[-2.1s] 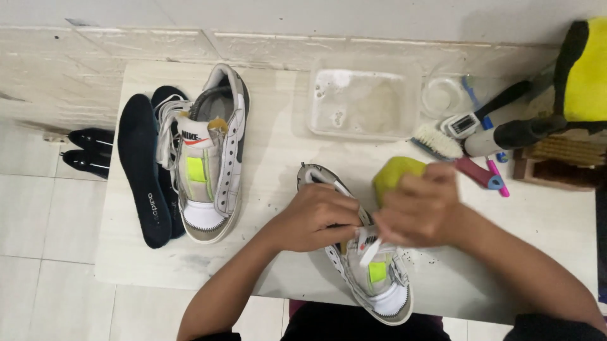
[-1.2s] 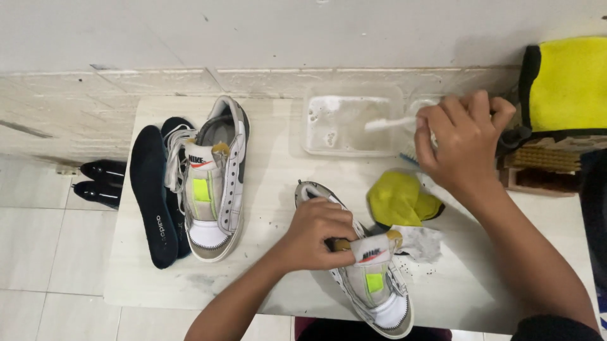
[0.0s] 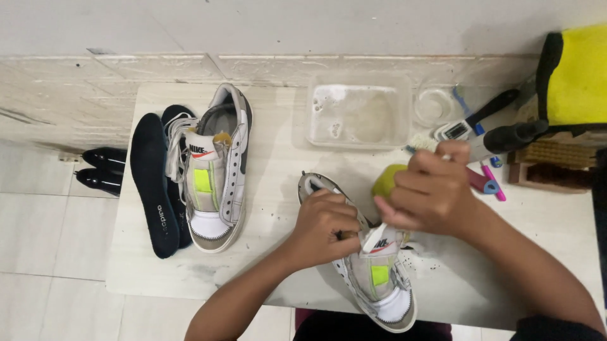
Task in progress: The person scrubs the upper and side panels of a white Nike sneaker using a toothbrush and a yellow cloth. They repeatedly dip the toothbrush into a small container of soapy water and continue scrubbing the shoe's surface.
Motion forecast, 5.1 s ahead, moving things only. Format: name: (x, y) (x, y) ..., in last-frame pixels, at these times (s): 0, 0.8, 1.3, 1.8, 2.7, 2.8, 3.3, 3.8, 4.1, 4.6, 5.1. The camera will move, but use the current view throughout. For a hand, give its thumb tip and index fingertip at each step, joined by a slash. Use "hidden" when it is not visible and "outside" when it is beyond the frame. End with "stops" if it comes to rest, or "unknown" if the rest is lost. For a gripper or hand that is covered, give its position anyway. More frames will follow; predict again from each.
white toothbrush: (381, 230) (379, 224) (378, 219) (383, 221) (392, 247) (398, 222) (404, 220) (407, 211) (426, 201) (417, 204) (396, 214)
white and grey Nike sneaker: (360, 256) (359, 252) (360, 252) (361, 252) (362, 250) (362, 251) (363, 251) (368, 255) (365, 258) (368, 243) (367, 240)
left hand: (362, 229)/(346, 241) (365, 239)/(345, 241) (360, 237)/(345, 240) (373, 241)/(344, 240) (355, 240)/(339, 240) (354, 240)/(337, 240) (363, 239)/(357, 245) (361, 244)/(352, 248) (350, 241)/(343, 251) (350, 227)/(363, 226) (356, 226)/(357, 234)
right hand: (371, 198)/(400, 206) (359, 210)/(377, 213) (358, 207)/(377, 210) (365, 213)/(383, 214) (369, 221)/(395, 226) (379, 199)/(396, 210) (392, 189)/(405, 203) (411, 174)/(434, 198) (433, 171)/(451, 204) (397, 206)/(431, 202) (377, 214)/(405, 204)

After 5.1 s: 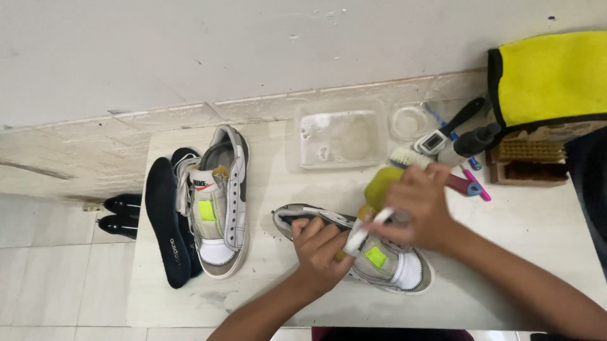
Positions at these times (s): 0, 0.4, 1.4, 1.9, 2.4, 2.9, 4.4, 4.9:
white toothbrush: (377, 222) (384, 210) (374, 232) (388, 213) (387, 202) (384, 211) (399, 159) (379, 129)
left hand: (343, 236)/(346, 244) (344, 234)/(350, 239) (344, 235)/(360, 218) (344, 237)/(357, 222) (336, 235)/(355, 224) (340, 232)/(357, 220) (373, 260)/(370, 230) (360, 248)/(360, 233)
right hand: (360, 223)/(385, 212) (364, 221)/(390, 206) (361, 231)/(392, 219) (370, 221)/(400, 209) (364, 215)/(401, 205) (364, 226)/(392, 215) (392, 152)/(419, 156) (393, 122)/(396, 131)

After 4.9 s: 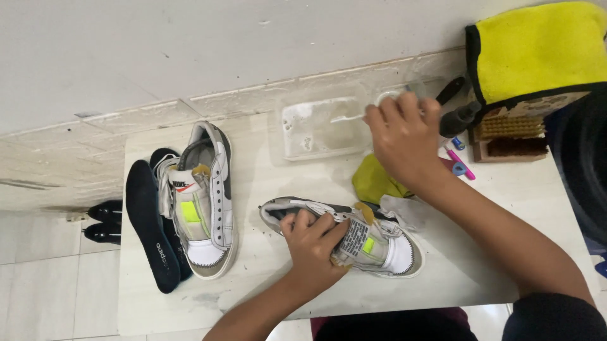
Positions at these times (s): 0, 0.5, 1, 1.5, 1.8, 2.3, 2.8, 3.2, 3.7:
white toothbrush: (360, 117) (356, 113) (390, 197) (385, 225) (366, 249) (370, 240) (392, 116) (386, 163) (378, 220)
left hand: (349, 238)/(348, 224) (361, 242)/(349, 225) (361, 242)/(348, 226) (357, 240)/(349, 223) (355, 233)/(348, 224) (353, 236)/(347, 223) (361, 244)/(346, 224) (357, 243)/(344, 225) (363, 256)/(345, 224)
right hand: (374, 109)/(377, 117) (380, 105)/(374, 111) (386, 188)/(405, 198) (387, 194)/(409, 211) (371, 215)/(387, 229) (373, 215)/(395, 224) (419, 119)/(429, 127) (417, 102)/(412, 103) (374, 199)/(397, 213)

